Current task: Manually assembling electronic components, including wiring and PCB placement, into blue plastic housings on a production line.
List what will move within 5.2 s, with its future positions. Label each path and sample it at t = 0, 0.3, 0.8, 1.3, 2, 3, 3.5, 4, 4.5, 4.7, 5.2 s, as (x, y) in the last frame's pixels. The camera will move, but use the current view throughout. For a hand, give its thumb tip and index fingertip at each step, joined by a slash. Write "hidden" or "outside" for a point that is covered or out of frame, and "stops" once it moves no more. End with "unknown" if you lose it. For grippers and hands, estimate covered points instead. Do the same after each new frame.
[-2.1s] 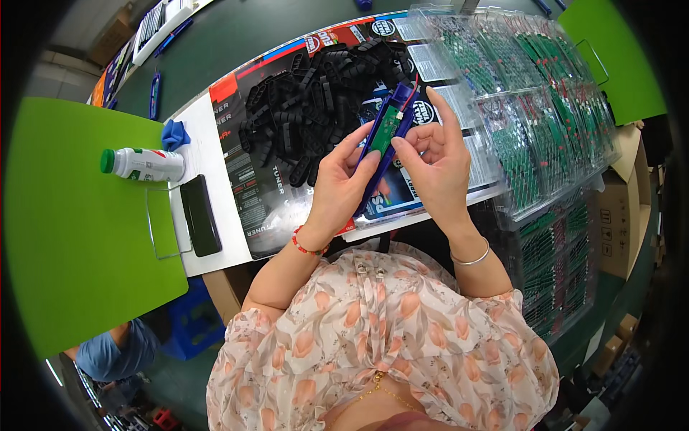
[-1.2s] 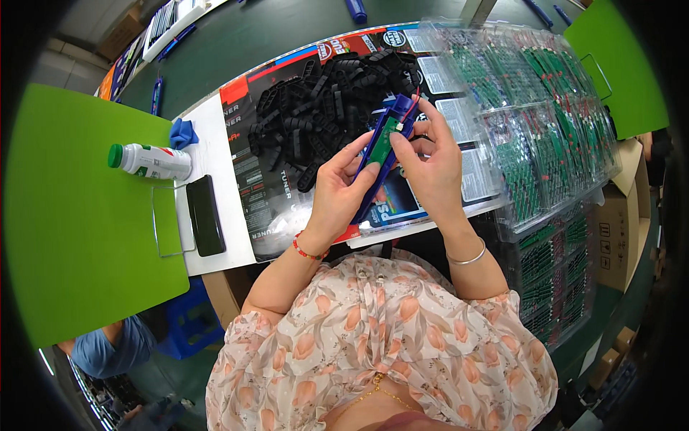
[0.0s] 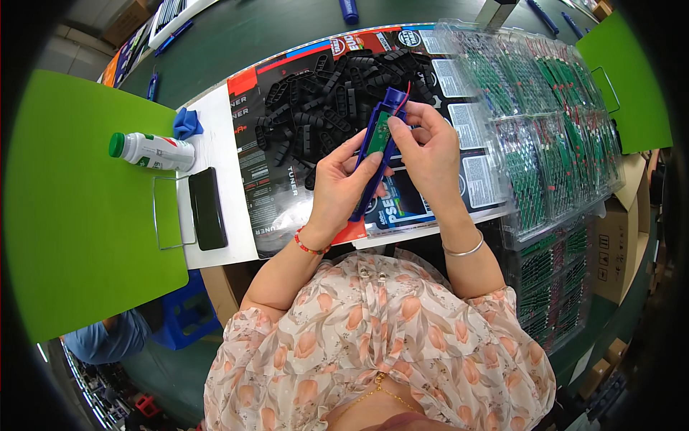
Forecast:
blue plastic housing: (377, 151) (374, 152) (377, 149) (365, 144) (362, 143) (365, 145) (360, 147) (360, 145) (364, 148) (373, 154) (374, 155)
left hand: (379, 156)/(376, 129) (377, 158)/(372, 127) (373, 150)/(371, 121) (347, 142)/(358, 117) (339, 141)/(363, 116) (343, 140)/(366, 116) (340, 142)/(364, 117) (338, 141)/(363, 116) (345, 142)/(368, 121) (352, 146)/(373, 126) (375, 160)/(370, 127)
right hand: (393, 121)/(398, 110) (389, 127)/(394, 113) (389, 121)/(400, 112) (377, 107)/(383, 104) (380, 121)/(378, 104) (392, 118)/(388, 104) (386, 122)/(382, 106) (387, 122)/(382, 108) (388, 129)/(386, 114) (390, 131)/(388, 115) (390, 135)/(415, 87)

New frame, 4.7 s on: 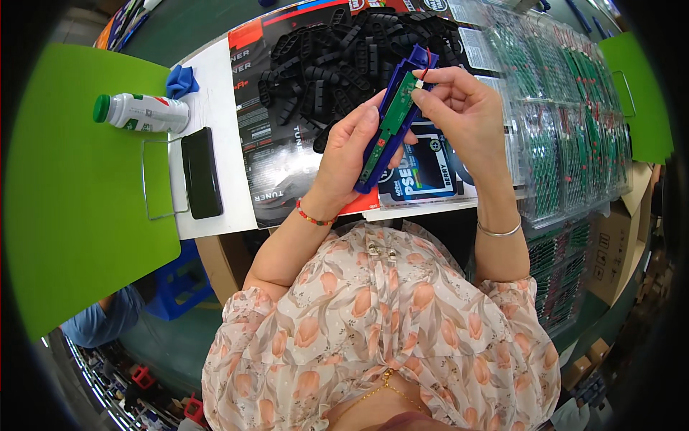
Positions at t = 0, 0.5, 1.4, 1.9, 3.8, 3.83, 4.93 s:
blue plastic housing: (392, 119) (393, 120) outside (250, 6) stops
green circuit board with wires: (394, 117) (392, 109) outside (248, 2) stops
blue plastic housing: hidden outside outside outside (445, 207) (448, 205) (429, 172)
black button insert: hidden hidden (438, 112) (438, 49) (424, 152) (428, 152) (427, 137)
left hand: (373, 107)/(395, 88) (395, 125)/(391, 88) outside outside (407, 171)/(416, 140) (410, 171)/(419, 139) (404, 158)/(411, 126)
right hand: (417, 94)/(414, 77) (415, 99)/(446, 51) (446, 123)/(450, 99) (436, 61)/(445, 40) (540, 125)/(545, 112) (551, 130)/(557, 121) (475, 161)/(485, 127)

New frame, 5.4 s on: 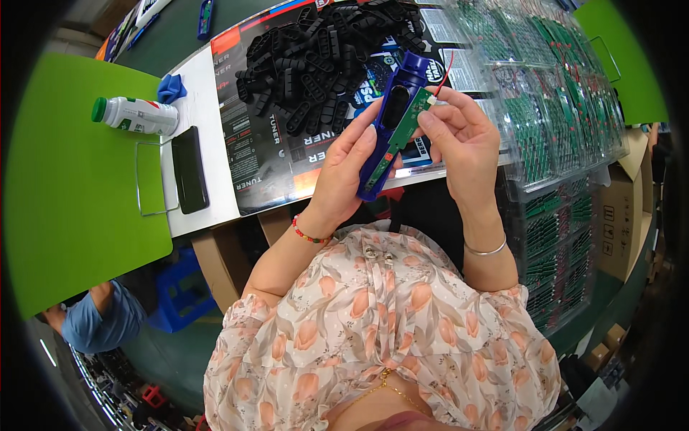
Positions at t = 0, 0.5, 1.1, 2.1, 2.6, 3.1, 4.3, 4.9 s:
blue plastic housing: (390, 126) (390, 131) (380, 132) (376, 132) (373, 134) stops
black button insert: (396, 107) (393, 108) (387, 107) hidden hidden hidden hidden (377, 112)
green circuit board with wires: (405, 129) (398, 132) (390, 137) (382, 132) (380, 133) (383, 140) (378, 135) (376, 138)
left hand: (370, 129)/(379, 101) (371, 131)/(383, 103) (363, 129)/(381, 102) (359, 128)/(379, 103) (358, 129)/(381, 105) (362, 132)/(385, 112) (360, 134)/(375, 111) (357, 137)/(373, 110)
right hand: (424, 115)/(427, 88) (420, 115)/(420, 91) (414, 113)/(415, 95) (406, 109)/(405, 94) (407, 110)/(406, 93) (411, 118)/(410, 100) (394, 120)/(402, 98) (392, 122)/(397, 97)

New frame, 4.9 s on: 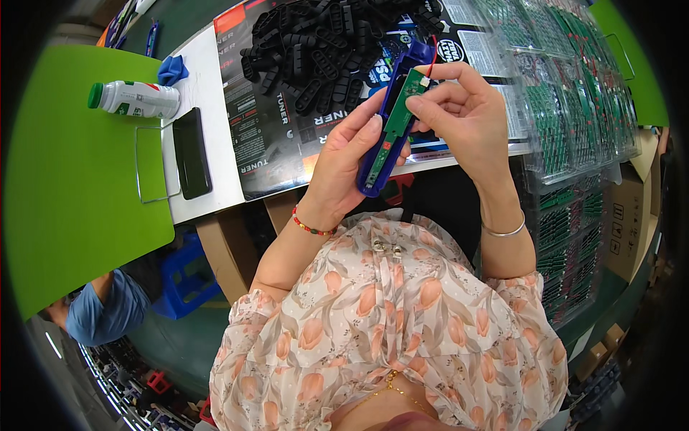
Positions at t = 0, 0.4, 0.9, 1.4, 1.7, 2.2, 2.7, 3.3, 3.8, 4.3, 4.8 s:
blue plastic housing: (391, 119) (390, 118) (393, 111) (377, 95) (292, 1) outside outside stops
green circuit board with wires: (396, 119) (394, 115) (393, 102) (379, 82) outside outside outside stops
blue plastic housing: hidden hidden outside outside outside outside outside outside (367, 103) (401, 127) (404, 132)
black button insert: hidden hidden hidden hidden hidden (427, 72) (420, 71) (425, 74) (409, 72) (413, 110) (416, 118)
left hand: (373, 117)/(389, 90) (378, 118)/(386, 89) (390, 124)/(382, 85) (374, 108)/(371, 73) (300, 32)/(294, 9) outside outside outside (345, 105)/(368, 89) (383, 128)/(399, 100) (387, 134)/(396, 103)
right hand: (413, 102)/(417, 76) (407, 103)/(415, 74) (403, 101)/(439, 43) (388, 85)/(417, 31) (415, 64)/(434, 31) (423, 81)/(430, 62) (426, 80)/(431, 58) (425, 79)/(423, 59) (407, 80)/(410, 62) (418, 108)/(423, 89) (415, 121)/(427, 101)

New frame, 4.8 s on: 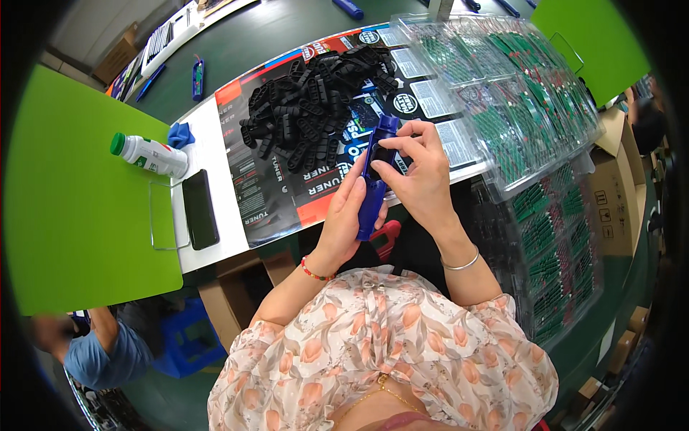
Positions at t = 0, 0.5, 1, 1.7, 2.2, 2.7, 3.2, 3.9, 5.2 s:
green circuit board with wires: hidden hidden hidden (513, 110) (442, 139) (394, 172) (381, 171) (372, 161) (363, 169)
left hand: (360, 179)/(366, 155) (374, 184)/(378, 155) (364, 169)/(372, 147) (367, 170)/(376, 150) (367, 167)/(377, 143) (365, 171)/(377, 143) (368, 173)/(377, 146) (373, 176)/(366, 141) (348, 168)/(362, 139)
right hand: (380, 165)/(387, 146) (392, 167)/(401, 156) (520, 94)/(523, 94) (518, 108)/(520, 103) (471, 116)/(474, 88) (409, 155)/(408, 130) (399, 155)/(394, 135) (384, 157)/(391, 122) (377, 143)/(378, 127)

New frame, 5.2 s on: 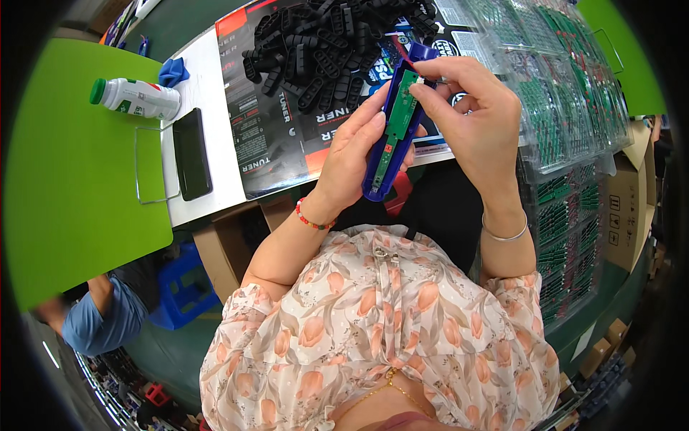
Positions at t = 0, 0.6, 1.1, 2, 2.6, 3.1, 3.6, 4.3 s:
blue plastic housing: (394, 124) (391, 133) (393, 126) (399, 129) (400, 128) (394, 123) (388, 127) (361, 106)
green circuit board with wires: (398, 119) (394, 122) (396, 114) (400, 118) (401, 119) (395, 112) (393, 119) (435, 110)
left hand: (377, 114)/(395, 82) (397, 136)/(394, 93) (398, 133)/(391, 87) (401, 137)/(393, 93) (402, 134)/(392, 91) (399, 127)/(390, 84) (376, 110)/(388, 86) (363, 98)/(358, 69)
right hand: (420, 90)/(424, 70) (419, 100)/(418, 87) (422, 92)/(427, 69) (420, 90)/(425, 63) (419, 93)/(419, 61) (414, 81)/(419, 73) (419, 76)/(427, 73) (466, 65)/(469, 53)

